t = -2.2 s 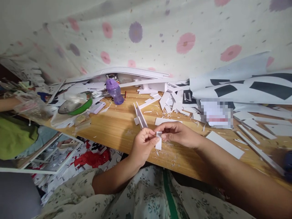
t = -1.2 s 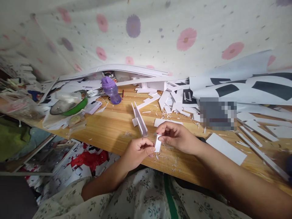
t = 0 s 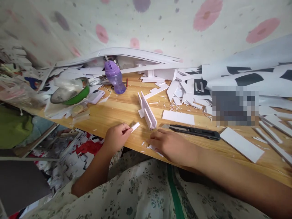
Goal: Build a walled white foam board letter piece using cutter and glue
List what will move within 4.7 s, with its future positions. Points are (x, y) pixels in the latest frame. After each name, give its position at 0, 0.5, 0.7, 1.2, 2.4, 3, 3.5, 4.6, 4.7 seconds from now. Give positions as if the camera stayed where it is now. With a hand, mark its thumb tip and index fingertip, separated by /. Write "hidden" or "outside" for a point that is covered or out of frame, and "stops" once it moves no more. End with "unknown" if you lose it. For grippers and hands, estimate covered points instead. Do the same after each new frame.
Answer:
walled white foam board letter piece: (147, 111) (148, 109) (148, 109) (153, 109) stops
small white foam strip: (155, 151) (159, 152) (164, 148) (164, 124) (162, 125) stops
left hand: (131, 129)/(129, 131) (144, 122)/(151, 118) (149, 120)/(152, 120) (154, 120)/(158, 120) (154, 121)/(158, 121) (153, 122)/(159, 121) (154, 121)/(159, 120) (160, 124)/(161, 124) (160, 123)/(161, 124)
right hand: (155, 147)/(151, 148) (159, 150)/(157, 151) (165, 145)/(165, 147) (167, 119)/(165, 122) (165, 120)/(163, 122) (163, 120)/(160, 122) (166, 123)/(160, 122) (167, 121)/(162, 125) (167, 123)/(162, 125)

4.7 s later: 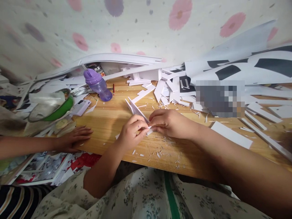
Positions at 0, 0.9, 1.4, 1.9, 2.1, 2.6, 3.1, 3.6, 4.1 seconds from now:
walled white foam board letter piece: (138, 114) (139, 116) (139, 116) (141, 117) (141, 119) (126, 128) (144, 130) (134, 124) (132, 125)
small white foam strip: (150, 131) (150, 131) (150, 131) (151, 130) (150, 131) (112, 143) (112, 130) (111, 118) (110, 117)
small white foam strip: (118, 136) (123, 135) (123, 128) (154, 107) (177, 107) (188, 129) (186, 127) (183, 121) (162, 125)
black utility knife: (185, 123) (185, 123) (185, 123) (185, 123) (185, 123) (185, 123) (177, 125) (178, 116) (169, 118)
left hand: (147, 128)/(148, 129) (128, 128)/(127, 123) (123, 130)/(123, 130) (129, 102)/(126, 101) (130, 101)/(127, 99) (125, 104)/(133, 105) (153, 127)/(148, 132) (140, 129)/(148, 130) (140, 136)/(150, 134)
right hand: (154, 127)/(150, 130) (178, 128)/(172, 128) (152, 124)/(144, 122) (164, 110)/(164, 108) (181, 106)/(183, 108) (185, 125)/(181, 131) (182, 129)/(182, 128) (184, 117)/(177, 116) (167, 123)/(162, 129)

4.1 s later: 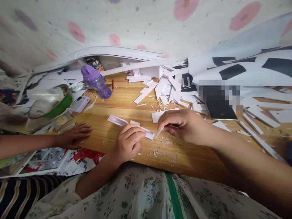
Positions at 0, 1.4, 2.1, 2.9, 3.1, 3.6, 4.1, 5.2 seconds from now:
small white foam strip: (109, 118) (109, 116) (109, 115) (105, 117) (105, 117) (107, 117) (112, 117) (115, 118)
small white foam strip: (159, 131) (153, 135) (158, 130) (150, 140) (152, 143) (158, 129) (154, 132) (152, 136)
left hand: (138, 137)/(147, 136) (138, 138)/(147, 136) (142, 140)/(147, 136) (148, 141)/(148, 149) (152, 143)/(149, 152) (139, 135)/(145, 131) (138, 140)/(148, 136) (135, 143)/(149, 137)
right hand: (165, 127)/(160, 133) (164, 134)/(163, 143) (170, 128)/(165, 132) (161, 134)/(148, 130) (159, 140)/(150, 139) (163, 126)/(159, 126) (159, 128)/(156, 131) (150, 131)/(149, 137)

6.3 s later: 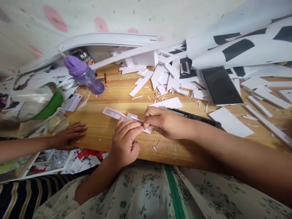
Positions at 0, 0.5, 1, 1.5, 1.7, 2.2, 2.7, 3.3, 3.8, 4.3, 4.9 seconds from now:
walled white foam board letter piece: (127, 119) (126, 118) (128, 117) (129, 117) (129, 117) (129, 117) (130, 117) (129, 118) (128, 119) (126, 116) (163, 114)
small white foam strip: (104, 110) (104, 110) (105, 109) (106, 109) (106, 109) (106, 108) (106, 108) (106, 108) (104, 108) (98, 106) (123, 117)
small white foam strip: (148, 130) (148, 129) (149, 127) (150, 128) (150, 128) (150, 128) (150, 128) (149, 128) (149, 128) (153, 124) (207, 116)
left hand: (132, 138)/(145, 129) (135, 136)/(145, 129) (137, 136)/(148, 129) (140, 136)/(150, 128) (138, 136)/(149, 129) (137, 137)/(150, 129) (136, 136)/(150, 128) (135, 137)/(150, 128) (128, 138)/(135, 128) unknown
right hand: (147, 126)/(146, 131) (149, 126)/(145, 130) (151, 125)/(149, 127) (151, 125)/(148, 128) (151, 125)/(148, 128) (150, 125)/(147, 127) (151, 125)/(148, 127) (151, 129)/(144, 124) (151, 132)/(148, 120) (150, 129)/(148, 121) (202, 119)/(199, 107)

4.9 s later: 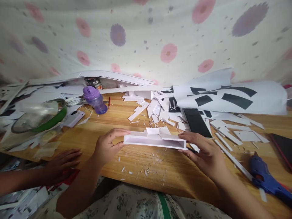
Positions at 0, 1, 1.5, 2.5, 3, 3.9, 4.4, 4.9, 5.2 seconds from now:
walled white foam board letter piece: (155, 141) (160, 160) (161, 157) stops
small white foam strip: (125, 139) (132, 156) (133, 154) stops
small white foam strip: (185, 145) (190, 166) (190, 162) stops
black utility knife: (179, 145) (179, 145) (179, 145) (179, 139) (180, 140) (190, 152) stops
flat white foam rectangle: (162, 131) (162, 131) (162, 131) (157, 132) (147, 129) (147, 131) stops
left hand: (125, 141)/(128, 135) (135, 162)/(137, 154) (135, 160)/(140, 150) (150, 139)/(149, 131) (140, 133)/(140, 129) (137, 118)/(133, 117) (139, 119)/(134, 119) stops
right hand: (182, 147)/(179, 138) (188, 170)/(185, 158) (194, 151)/(189, 147) (184, 145)/(178, 135) (183, 145)/(178, 136) (142, 121)/(139, 121) (144, 121)/(138, 122) (145, 121)/(142, 124) (145, 121)/(143, 124)

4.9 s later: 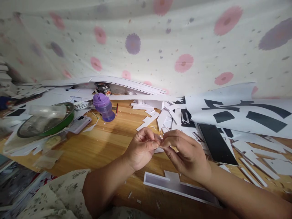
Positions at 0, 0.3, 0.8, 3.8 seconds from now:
left hand: (160, 144)/(150, 141) (158, 142)/(149, 140) (155, 133)/(149, 132) (108, 126)/(111, 122)
right hand: (165, 145)/(161, 149) (165, 145)/(163, 150) (194, 154)/(186, 154) (215, 158)/(205, 154)

